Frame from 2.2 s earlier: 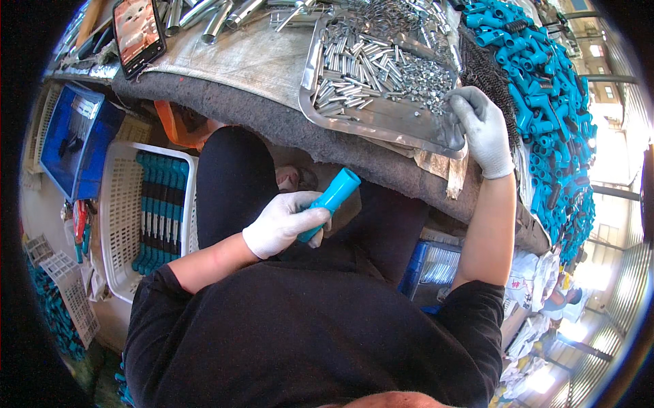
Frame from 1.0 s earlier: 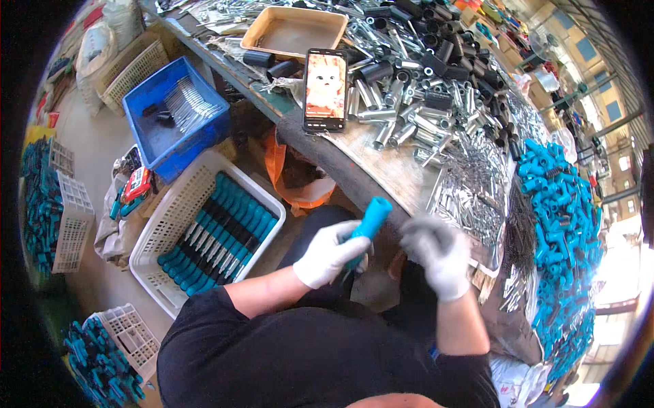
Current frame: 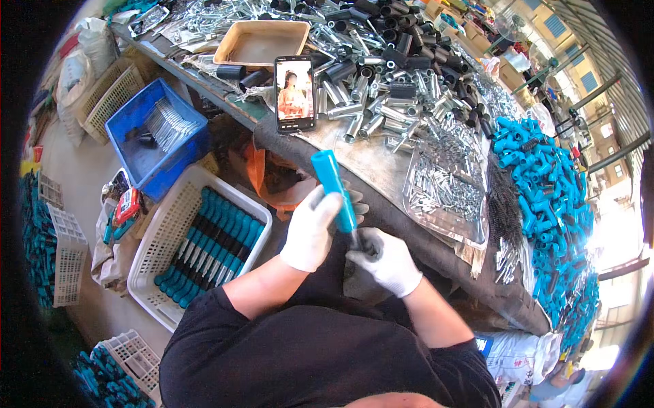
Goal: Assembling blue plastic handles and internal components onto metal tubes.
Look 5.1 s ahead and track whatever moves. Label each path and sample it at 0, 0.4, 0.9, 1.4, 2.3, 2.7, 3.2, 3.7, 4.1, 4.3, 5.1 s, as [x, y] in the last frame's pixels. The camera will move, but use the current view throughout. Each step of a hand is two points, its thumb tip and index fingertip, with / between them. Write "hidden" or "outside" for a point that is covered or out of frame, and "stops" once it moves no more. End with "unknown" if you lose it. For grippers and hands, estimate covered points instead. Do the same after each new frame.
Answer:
blue straight handle with metal tube: [338, 199] [342, 212] [360, 259] [371, 303] [405, 288] [397, 288] [400, 290] [399, 302] [410, 302] [418, 291] [425, 290]
black plastic sleeve: hidden [408, 91] [405, 230] [401, 297] [417, 283] [408, 283] [412, 284] [407, 301] [415, 302] [423, 291] [437, 289]
black coil spring: hidden hidden hidden hidden hidden hidden [508, 224] [449, 308] [426, 301] [431, 288] [458, 286]
blue angled pistol grip: hidden hidden hidden hidden hidden hidden hidden hidden hidden [557, 261] [518, 282]
left hand: [337, 197]/[345, 189] [343, 209]/[351, 214] [366, 270]/[367, 262] [384, 311]/[381, 308] [422, 304]/[414, 295] [412, 301]/[401, 297] [414, 303]/[406, 296] [409, 316]/[408, 298] [416, 322]/[417, 307] [425, 310]/[423, 295] [439, 306]/[434, 293]
right hand: [354, 250]/[360, 236] [407, 85]/[423, 90] [413, 232]/[412, 205] [394, 298]/[401, 287] [478, 238]/[481, 227] [478, 216]/[481, 200] [507, 229]/[509, 220] [451, 306]/[451, 302] [487, 306]/[485, 281] [554, 263]/[561, 261] [520, 292]/[529, 273]

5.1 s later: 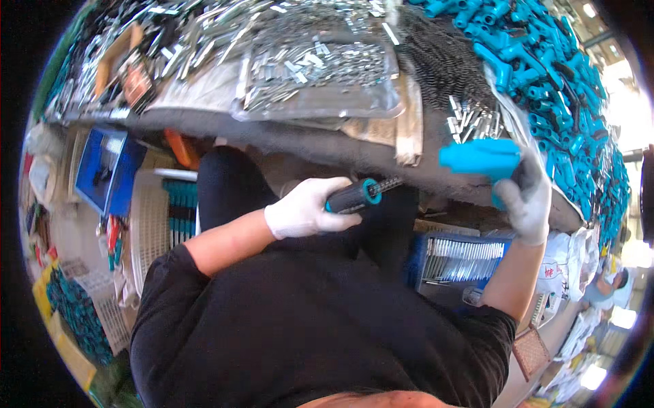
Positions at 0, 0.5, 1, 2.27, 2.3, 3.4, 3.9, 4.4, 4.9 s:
blue straight handle with metal tube: [329, 204] [285, 254] [270, 250] [247, 211] [257, 219] [253, 236] [233, 242] [175, 102] [194, 91]
black plastic sleeve: [349, 198] [308, 250] [291, 242] [264, 202] [275, 212] [270, 230] [273, 231] [191, 144] [194, 122]
blue angled pistol grip: [488, 161] [368, 249] [354, 251] [300, 195] [298, 218] [313, 221] [326, 218] [201, 179] [191, 139]
left hand: [357, 222]/[350, 204] [310, 280]/[304, 257] [292, 270]/[293, 246] [270, 238]/[271, 216] [276, 242]/[277, 221] [269, 253]/[270, 237] [251, 244]/[267, 206] [178, 91]/[199, 95] [186, 90]/[212, 100]
right hand: [496, 179]/[506, 144] [384, 268]/[367, 234] [331, 276]/[318, 247] [320, 227]/[305, 188] [289, 267]/[275, 214] [333, 199]/[302, 177] [317, 242]/[326, 209] [363, 16]/[363, 13] outside

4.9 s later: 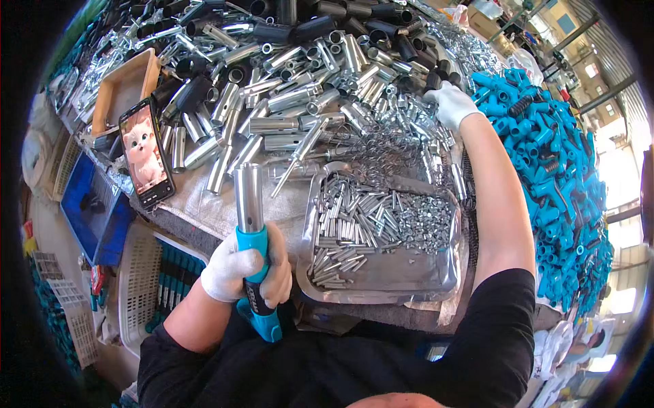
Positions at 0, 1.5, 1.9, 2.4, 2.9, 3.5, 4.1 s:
blue straight handle with metal tube: [252, 245] [255, 246] [259, 247] [258, 247] [255, 248] [257, 247] [280, 310]
black plastic sleeve: [260, 297] [250, 299] [250, 299] [249, 298] [249, 300] [249, 298] [274, 348]
blue angled pistol grip: [263, 323] [245, 330] [241, 327] [240, 327] [240, 331] [241, 329] [262, 367]
stepped metal fitting: hidden hidden hidden hidden hidden [430, 73] [367, 352]
left hand: [247, 253]/[273, 256] [254, 256]/[283, 261] [259, 261]/[287, 265] [260, 260]/[287, 267] [260, 260]/[287, 265] [259, 257]/[288, 262] [307, 334]/[310, 316]
right hand: [441, 108]/[426, 98] [438, 118]/[418, 100] [421, 90]/[408, 83] [389, 97]/[391, 88] [388, 99]/[400, 96] [424, 74]/[422, 74] [366, 354]/[358, 330]

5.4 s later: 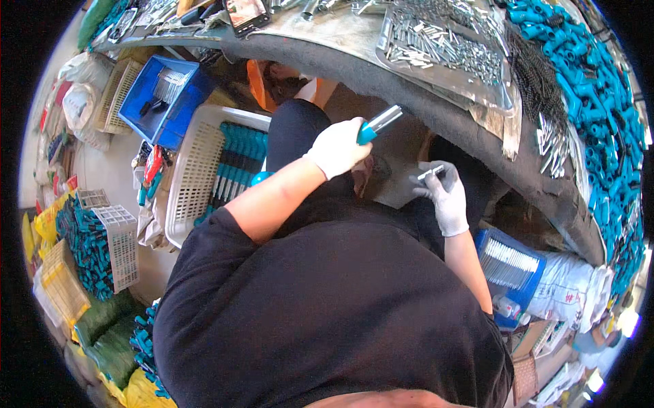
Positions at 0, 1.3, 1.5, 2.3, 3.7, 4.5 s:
blue straight handle with metal tube: [365, 134] [389, 191] [398, 189] [365, 213] [359, 211] [342, 212]
black plastic sleeve: hidden [332, 204] [329, 206] [320, 212] [312, 219] [298, 217]
blue angled pistol grip: [263, 180] [259, 170] [247, 170] [259, 179] [273, 229] [259, 228]
stepped metal fitting: [430, 173] [467, 194] [475, 199] [450, 204] [439, 198] hidden
left hand: [371, 147]/[366, 127] [417, 206]/[410, 189] [415, 214]/[412, 187] [400, 221]/[388, 216] [404, 229]/[386, 213] [379, 226]/[363, 221]
right hand: [431, 173]/[430, 165] [461, 200]/[467, 190] [463, 202]/[464, 190] [438, 209]/[439, 190] [434, 195]/[439, 186] [412, 188]/[417, 188]

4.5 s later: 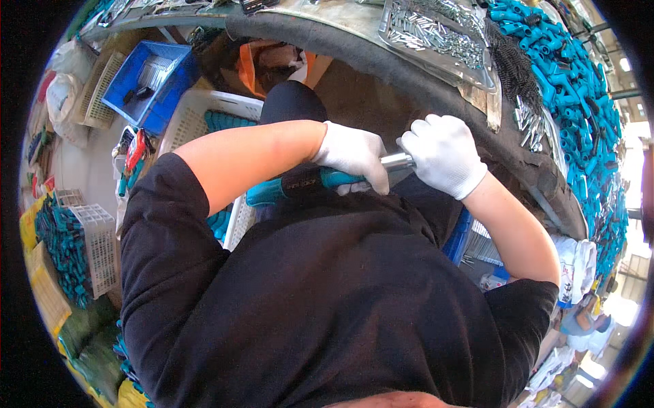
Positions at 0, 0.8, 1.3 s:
blue straight handle with metal tube: [345, 175] [369, 140] [345, 163]
blue angled pistol grip: [260, 195] [230, 119] [265, 189]
left hand: [384, 186]/[366, 185] [377, 155]/[363, 146] [386, 176]/[364, 177]
right hand: [411, 149]/[416, 150] [404, 143]/[411, 136] [395, 138]/[402, 136]

